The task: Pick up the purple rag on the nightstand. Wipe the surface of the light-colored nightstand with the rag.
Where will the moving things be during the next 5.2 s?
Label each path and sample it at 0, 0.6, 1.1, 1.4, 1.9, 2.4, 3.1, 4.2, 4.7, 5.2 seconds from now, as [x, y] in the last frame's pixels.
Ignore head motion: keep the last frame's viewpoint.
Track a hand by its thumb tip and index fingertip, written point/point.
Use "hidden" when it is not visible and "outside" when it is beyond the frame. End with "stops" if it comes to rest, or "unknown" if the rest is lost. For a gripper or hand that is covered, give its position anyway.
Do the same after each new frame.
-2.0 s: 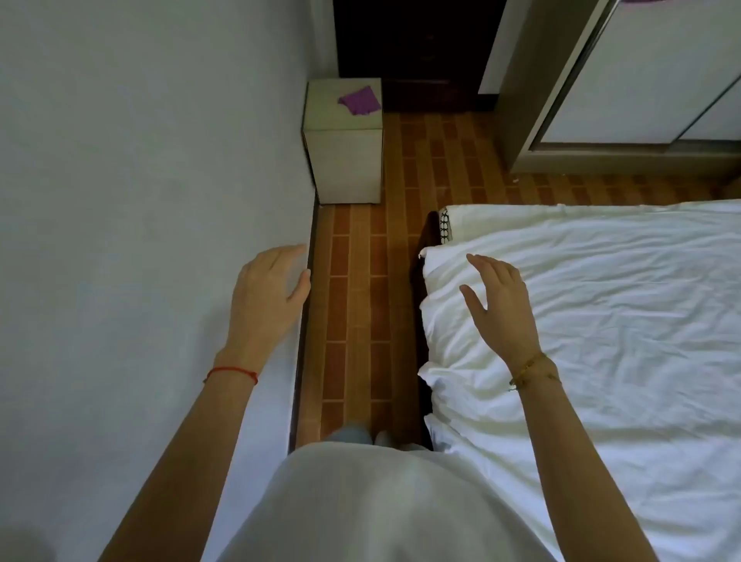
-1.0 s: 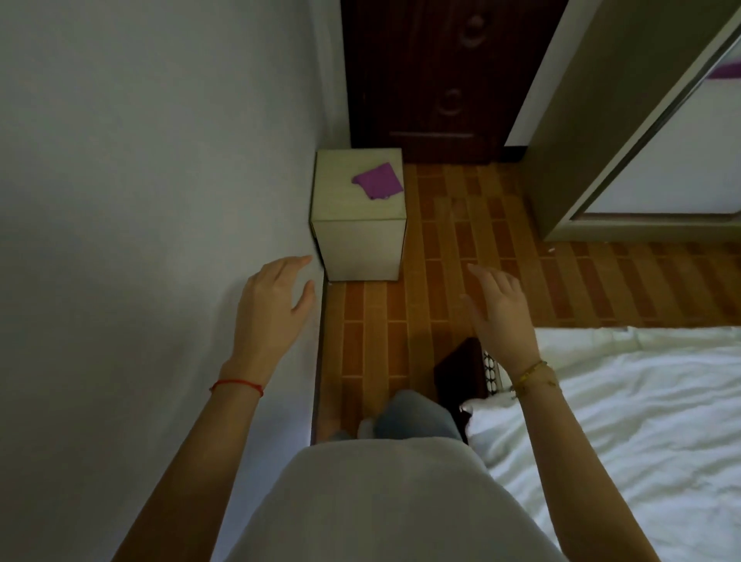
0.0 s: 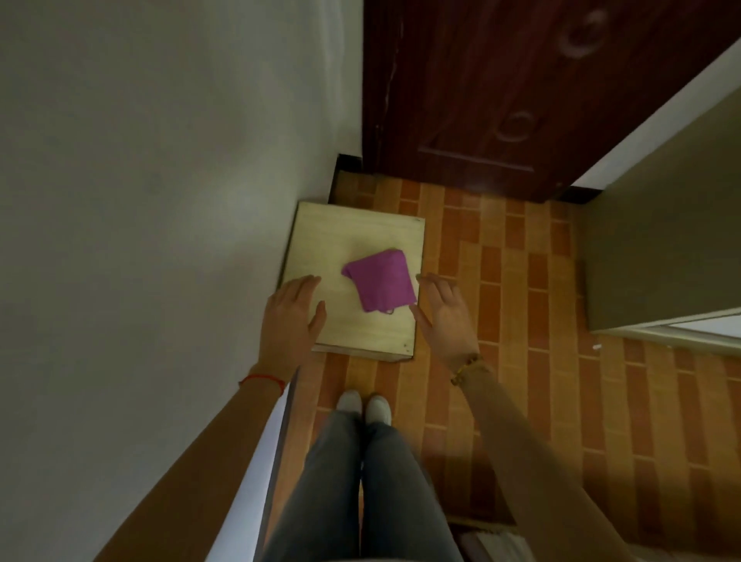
purple rag: [381, 280] [376, 277] [399, 283] [466, 316] [697, 454] outside outside outside outside outside
left hand: [320, 301]/[316, 280] [335, 308]/[331, 292] [336, 301]/[335, 287] [361, 312]/[364, 293] [558, 349]/[566, 329] outside outside outside outside outside
right hand: [415, 305]/[421, 278] [367, 291]/[376, 267] [406, 296]/[409, 274] [474, 337]/[488, 311] [695, 491]/outside outside outside outside outside outside

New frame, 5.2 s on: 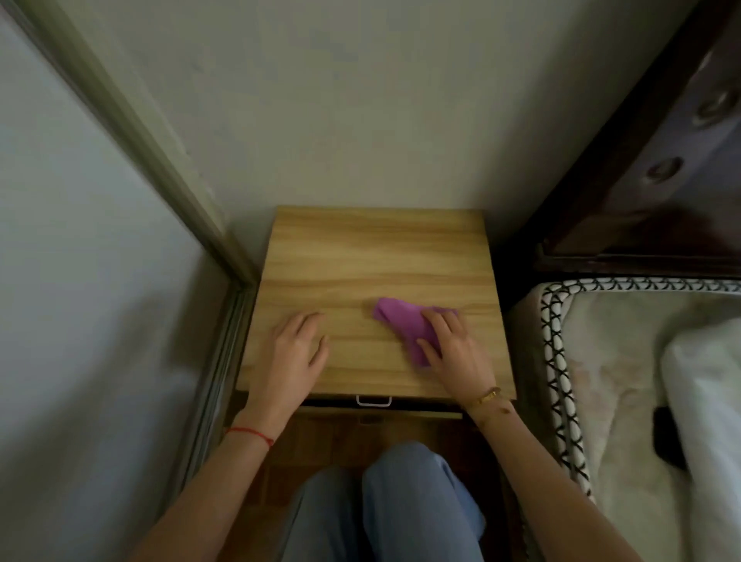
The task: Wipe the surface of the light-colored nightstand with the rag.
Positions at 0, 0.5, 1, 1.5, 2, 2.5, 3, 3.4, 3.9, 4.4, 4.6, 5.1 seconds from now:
purple rag: [416, 327] [405, 347] [422, 348] [449, 341] [469, 372] [480, 338] [452, 318] [452, 276] [453, 239] [429, 243] [445, 233] [417, 279]
left hand: [324, 341]/[323, 321] [326, 349]/[321, 325] [326, 346]/[317, 321] [326, 347]/[318, 321] [361, 341]/[354, 315] stops
right hand: [421, 342]/[424, 315] [393, 362]/[387, 328] [407, 359]/[405, 326] [426, 349]/[432, 315] [446, 378]/[466, 340] [463, 341]/[480, 310] [430, 325]/[445, 292] [433, 282]/[446, 255] [434, 245]/[447, 221] [414, 252]/[421, 225] [425, 240]/[438, 216] [400, 291]/[405, 258]

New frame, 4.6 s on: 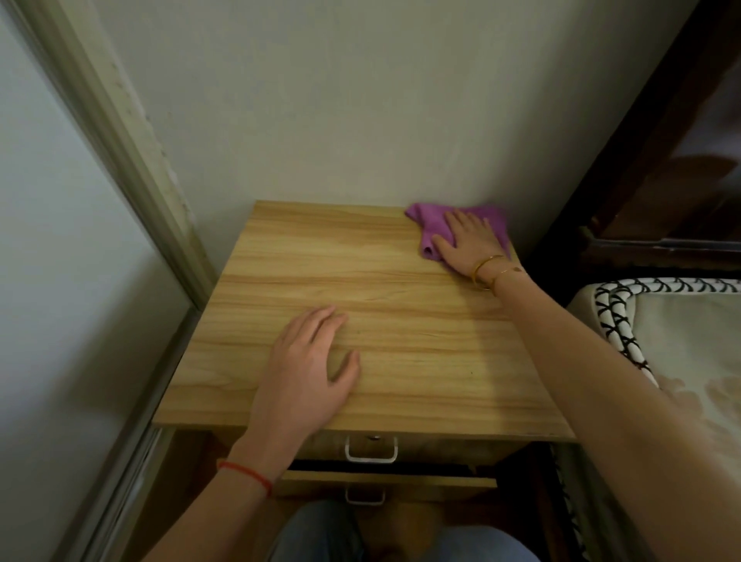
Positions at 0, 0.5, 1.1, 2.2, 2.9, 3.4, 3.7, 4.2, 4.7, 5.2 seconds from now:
purple rag: [460, 229] [431, 275] [507, 342] [485, 343] [439, 267] [430, 237] [471, 233] [407, 245] [454, 271] [457, 332]
right hand: [436, 236]/[449, 212] [409, 289]/[414, 251] [475, 358]/[485, 306] [459, 358]/[466, 308] [415, 277]/[426, 242] [409, 247]/[419, 219] [441, 239]/[459, 215] [386, 257]/[392, 224] [428, 284]/[437, 249] [427, 348]/[436, 299]

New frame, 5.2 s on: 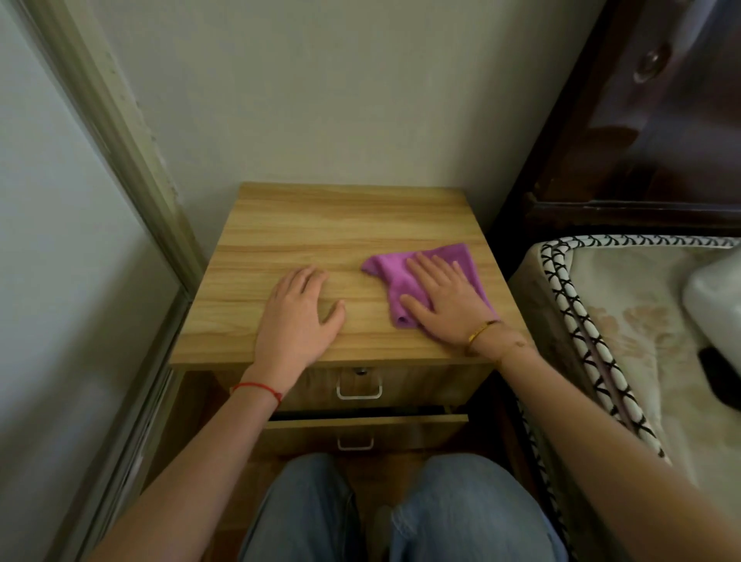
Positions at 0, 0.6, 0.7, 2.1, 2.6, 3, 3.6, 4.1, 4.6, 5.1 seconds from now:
purple rag: [427, 282] [453, 315] [491, 313] [436, 240] [412, 209] [426, 207] [438, 203] [424, 239] [438, 271] [476, 283]
left hand: [344, 298]/[323, 266] [344, 298]/[324, 268] [344, 298]/[325, 267] [345, 281]/[326, 250] stops
right hand: [403, 294]/[409, 256] [431, 332]/[435, 284] [463, 324]/[472, 280] [412, 248]/[424, 218] [390, 216]/[402, 192] [405, 213]/[417, 190] [415, 208]/[429, 186] [402, 250]/[410, 219] [420, 287]/[422, 246] [450, 292]/[462, 254]

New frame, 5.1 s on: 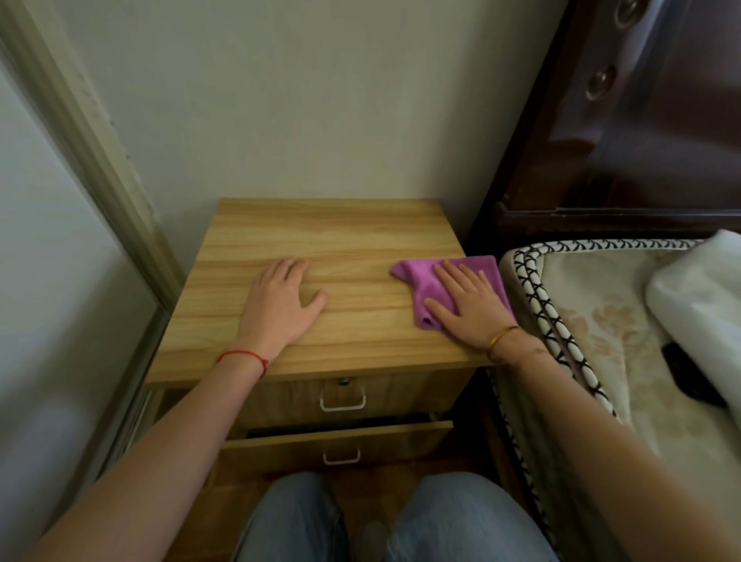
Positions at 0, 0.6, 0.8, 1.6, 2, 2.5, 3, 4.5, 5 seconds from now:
purple rag: [453, 290] [434, 323] [458, 292] [430, 236] [396, 218] [360, 224] [386, 256] [432, 306] [382, 304]
left hand: [324, 287]/[304, 257] [326, 288]/[304, 257] [326, 288]/[304, 258] [326, 286]/[304, 255] [326, 283]/[305, 256] [325, 284]/[305, 258] [326, 285]/[304, 261] [295, 300]/[273, 270] [296, 299]/[273, 269]
right hand: [428, 299]/[439, 262] [407, 342]/[409, 294] [434, 301]/[444, 264] [407, 243]/[419, 218] [378, 224]/[385, 201] [343, 239]/[344, 211] [374, 271]/[371, 236] [405, 321]/[409, 278] [357, 320]/[358, 277]

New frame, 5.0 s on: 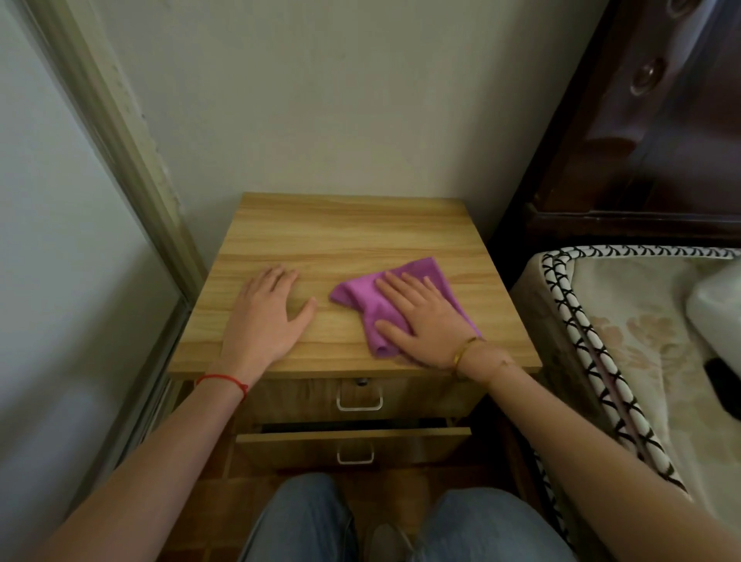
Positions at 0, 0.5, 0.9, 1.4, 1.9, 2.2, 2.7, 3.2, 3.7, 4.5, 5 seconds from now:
purple rag: [403, 304] [403, 284] [365, 246] [346, 232] [350, 216] [344, 243] [387, 256] [408, 284] [391, 290] [371, 259] [358, 227]
left hand: [316, 296]/[294, 264] [316, 295]/[295, 263] [316, 294]/[296, 262] [315, 293]/[294, 263] [315, 292]/[295, 264] [315, 294]/[294, 267] [312, 296]/[294, 265] [274, 305]/[255, 276] [275, 305]/[254, 276] [251, 295]/[232, 266] [252, 290]/[230, 259]
right hand: [378, 320]/[379, 275] [388, 300]/[384, 260] [347, 259]/[349, 227] [332, 246]/[331, 216] [333, 227]/[337, 200] [330, 258]/[328, 226] [368, 272]/[371, 238] [384, 298]/[387, 261] [366, 305]/[371, 266] [347, 274]/[352, 239] [337, 237]/[343, 209]

